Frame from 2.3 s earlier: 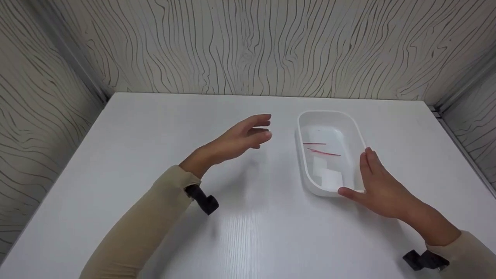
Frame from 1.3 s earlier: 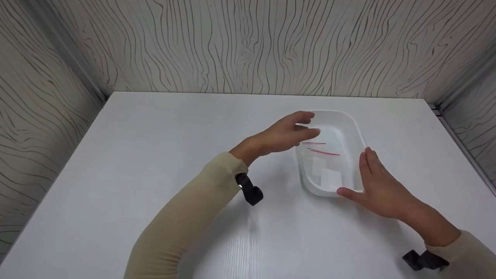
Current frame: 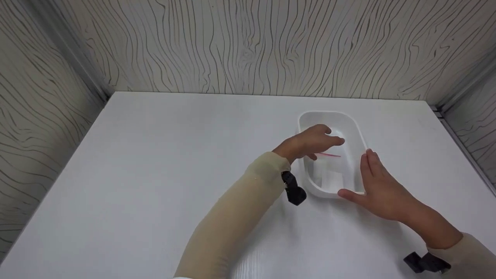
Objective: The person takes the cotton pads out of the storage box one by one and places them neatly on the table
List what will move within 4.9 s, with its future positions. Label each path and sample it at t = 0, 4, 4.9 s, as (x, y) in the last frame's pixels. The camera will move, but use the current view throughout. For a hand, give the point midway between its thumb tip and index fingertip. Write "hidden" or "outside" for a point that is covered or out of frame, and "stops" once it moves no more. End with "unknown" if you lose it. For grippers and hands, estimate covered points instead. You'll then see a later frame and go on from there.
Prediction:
left hand: (342, 145) (340, 168) (343, 166)

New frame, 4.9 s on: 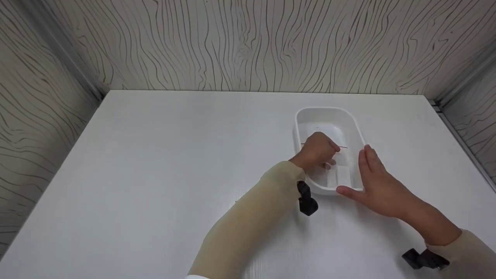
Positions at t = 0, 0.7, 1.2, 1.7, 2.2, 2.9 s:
cotton pad in clear zip bag: (333, 166) (335, 164) (335, 160) (330, 156) (330, 152) (325, 148)
left hand: (342, 162) (343, 157) (344, 152) (339, 148) (340, 145) (335, 141)

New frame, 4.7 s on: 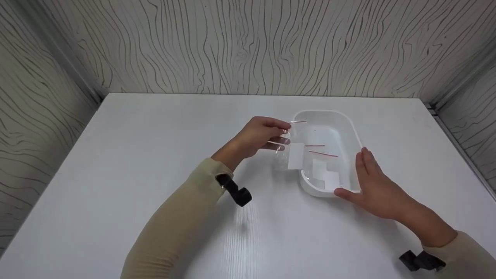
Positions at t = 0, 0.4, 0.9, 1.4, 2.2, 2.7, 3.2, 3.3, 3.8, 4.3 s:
cotton pad in clear zip bag: (291, 145) (277, 145) (268, 146) (254, 146) (229, 154) (213, 156) (202, 158) (199, 159) (188, 163) (182, 165)
left hand: (293, 137) (285, 138) (273, 138) (259, 140) (234, 148) (217, 150) (205, 151) (203, 152) (193, 154) (189, 154)

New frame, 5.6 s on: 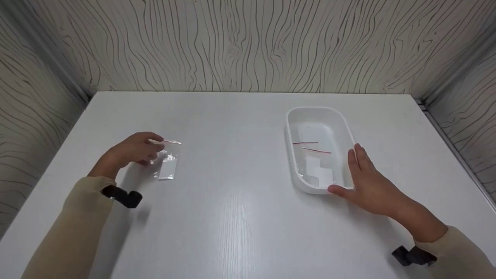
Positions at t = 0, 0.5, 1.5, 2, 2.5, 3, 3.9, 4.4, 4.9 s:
left hand: (170, 151) (168, 150) (167, 142) (175, 142) (185, 142) (196, 142) (208, 144) (212, 136) (213, 137)

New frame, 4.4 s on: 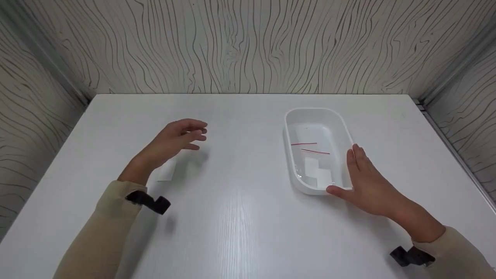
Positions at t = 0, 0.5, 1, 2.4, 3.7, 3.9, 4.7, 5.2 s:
left hand: (211, 138) (212, 139) (219, 139) (255, 140) (283, 132) (287, 132) (304, 132) (310, 131)

